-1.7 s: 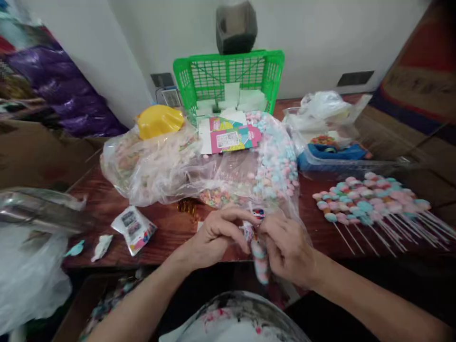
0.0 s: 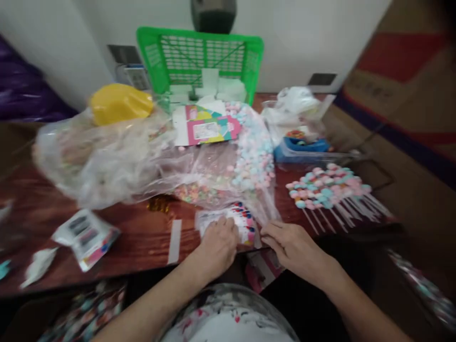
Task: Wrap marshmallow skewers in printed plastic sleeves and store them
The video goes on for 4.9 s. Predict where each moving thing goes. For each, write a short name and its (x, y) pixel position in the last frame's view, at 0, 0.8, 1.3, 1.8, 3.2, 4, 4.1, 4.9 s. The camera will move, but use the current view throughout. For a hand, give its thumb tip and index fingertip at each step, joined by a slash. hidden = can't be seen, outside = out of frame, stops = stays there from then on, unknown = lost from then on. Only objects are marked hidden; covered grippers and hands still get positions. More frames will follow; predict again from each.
short marshmallow skewer: hidden (314, 197) (314, 197) (316, 199) (293, 207) stops
mostly pink marshmallow skewer: hidden hidden hidden hidden hidden (271, 232) (271, 235) (261, 240)
left hand: (232, 244)/(236, 241) (227, 228)/(230, 231) (230, 229)/(232, 236) (227, 231)/(232, 237) (228, 232)/(223, 237) (228, 232)/(227, 235) (228, 232)/(226, 235) (229, 235)/(231, 240)
right hand: (270, 235)/(266, 240) (336, 206)/(332, 211) (352, 193)/(344, 196) (338, 200)/(332, 205) (336, 206)/(333, 208) (318, 249)/(303, 242) (318, 252)/(302, 245) (307, 254)/(291, 247)

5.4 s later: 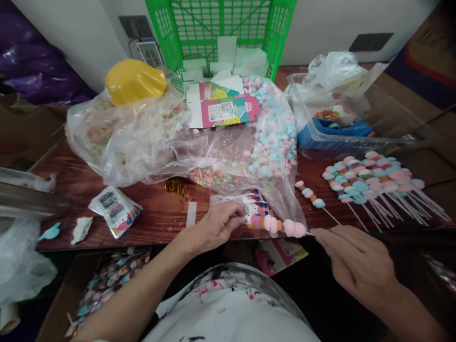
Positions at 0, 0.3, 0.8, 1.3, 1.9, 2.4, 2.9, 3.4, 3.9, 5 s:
mostly pink marshmallow skewer: (273, 224) (267, 237) (269, 240) (267, 246) (262, 249) (255, 246) (250, 242) (239, 235) (224, 241) (200, 263)
printed plastic sleeve: (238, 220) (245, 238) (252, 244) (258, 246) (257, 248) (254, 246) (250, 242) (239, 235) (224, 241) (200, 263)
left hand: (243, 220)/(246, 220) (266, 267)/(263, 246) (271, 275)/(271, 249) (279, 273)/(285, 243) (275, 274)/(265, 259) (273, 286)/(276, 236) (274, 261)/(271, 242) (247, 220)/(247, 227) (226, 221)/(228, 237) (218, 233)/(215, 249)
right hand: (330, 246)/(311, 237) (331, 248)/(307, 238) (334, 235)/(306, 232) (327, 248)/(300, 245) (328, 258)/(301, 258) (296, 242)/(283, 246) (273, 235)/(261, 237) (260, 223)/(250, 223) (234, 220)/(226, 222) (230, 233)/(208, 233)

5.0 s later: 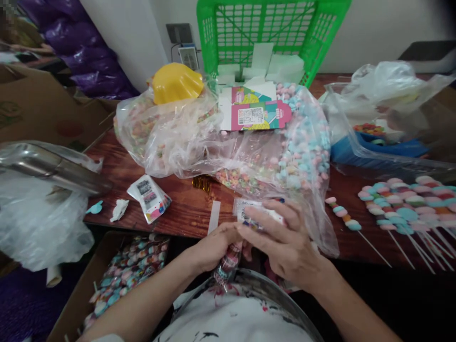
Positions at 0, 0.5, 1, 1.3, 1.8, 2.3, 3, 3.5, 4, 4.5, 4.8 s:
mostly pink marshmallow skewer: (230, 261) (204, 271) (194, 261) (189, 256) (181, 248) (176, 242) (225, 234) (224, 230) (230, 246) (230, 270) (233, 270)
printed plastic sleeve: (230, 261) (204, 271) (193, 263) (188, 258) (180, 252) (175, 247) (224, 237) (223, 233) (228, 248) (228, 270) (231, 270)
gold twist tie: hidden hidden hidden hidden hidden hidden (225, 209) (233, 211) (243, 220) (263, 256) (265, 230)
left hand: (247, 236)/(243, 251) (228, 259)/(221, 266) (220, 245)/(219, 251) (219, 241)/(219, 247) (191, 224)/(195, 230) (184, 217)/(186, 223) (234, 212)/(239, 221) (233, 209)/(233, 222) (250, 231)/(247, 237) (257, 283)/(260, 283) (261, 297)/(263, 286)
right hand: (262, 238)/(242, 233) (236, 248)/(228, 243) (231, 236)/(237, 245) (228, 234)/(236, 241) (219, 191)/(219, 194) (227, 192)/(225, 196) (245, 217)/(226, 210) (245, 217)/(243, 209) (254, 231)/(259, 240) (278, 287)/(259, 281) (269, 287)/(265, 289)

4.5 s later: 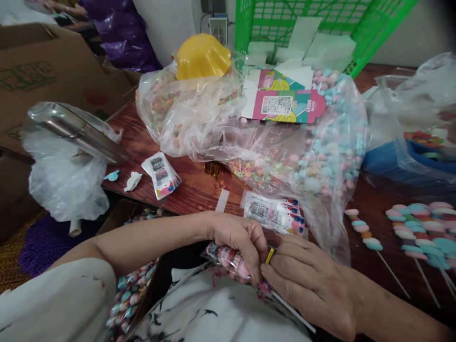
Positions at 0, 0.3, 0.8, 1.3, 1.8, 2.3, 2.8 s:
mostly pink marshmallow skewer: (232, 261) (235, 262) (243, 249) (252, 236) hidden hidden hidden
printed plastic sleeve: (230, 260) (233, 261) (242, 248) (252, 236) hidden hidden hidden
gold twist tie: (270, 256) (276, 230) (285, 195) (254, 224) hidden hidden hidden
left hand: (259, 281)/(262, 282) (262, 297)/(265, 285) (275, 227)/(275, 226) (264, 236)/(264, 193) (186, 247)/(193, 245) (274, 229)/(279, 226) (267, 223)/(282, 218)
right hand: (282, 291)/(261, 279) (272, 288)/(267, 288) (293, 204)/(287, 212) (261, 220)/(263, 231) (298, 259)/(291, 265) (403, 266)/(396, 263) (424, 265)/(418, 267)

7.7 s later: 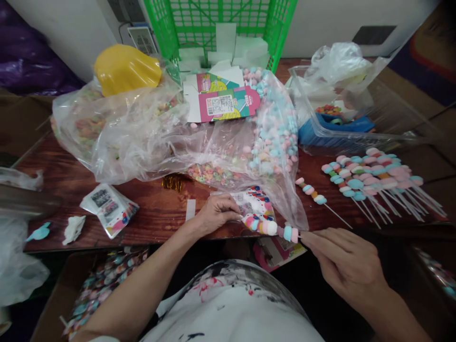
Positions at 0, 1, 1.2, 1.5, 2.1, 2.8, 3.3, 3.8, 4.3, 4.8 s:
pink, white and blue marshmallow skewer: (269, 228) (262, 222) (259, 229) (260, 226) (258, 229) (254, 236) (252, 235) (247, 240) (244, 247) (228, 237)
printed plastic sleeve: (237, 215) (242, 220) (244, 229) (244, 229) (243, 229) (242, 234) (246, 236) (247, 240) (244, 247) (228, 237)
left hand: (244, 217)/(241, 218) (256, 233)/(249, 223) (265, 250)/(250, 232) (264, 254)/(253, 232) (258, 246)/(251, 234) (270, 255)/(257, 240) (261, 251)/(268, 226) (266, 249)/(270, 224) (258, 238)/(253, 238) (231, 219)/(234, 219)
right hand: (317, 244)/(300, 237) (313, 239)/(294, 231) (305, 242)/(290, 234) (309, 227)/(290, 228) (313, 233)/(290, 234) (300, 250)/(282, 243) (297, 237)/(279, 237) (276, 237)/(268, 240) (270, 234)/(265, 246) (234, 228)/(232, 229)

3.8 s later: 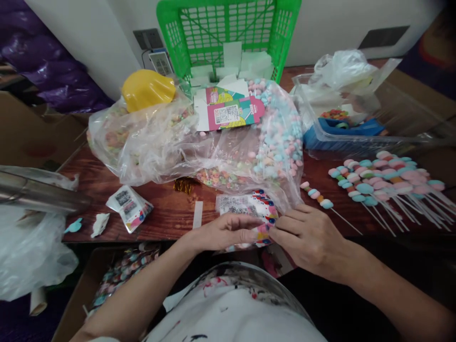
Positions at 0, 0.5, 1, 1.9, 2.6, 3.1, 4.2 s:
pink, white and blue marshmallow skewer: (247, 237) (244, 243) (230, 233) (223, 250) (192, 255) (168, 268) (156, 254)
printed plastic sleeve: (247, 237) (244, 243) (230, 233) (223, 250) (192, 255) (166, 269) (156, 256)
left hand: (264, 245)/(271, 224) (256, 234)/(253, 236) (232, 216)/(235, 217) (235, 232)/(234, 244) (213, 233)/(208, 246) (191, 243)/(192, 253) (165, 227)/(169, 237)
right hand: (275, 235)/(268, 238) (269, 232)/(265, 244) (236, 225)/(233, 226) (234, 224)/(243, 230) (221, 222)/(216, 230) (199, 236)/(190, 242) (212, 192)/(208, 195)

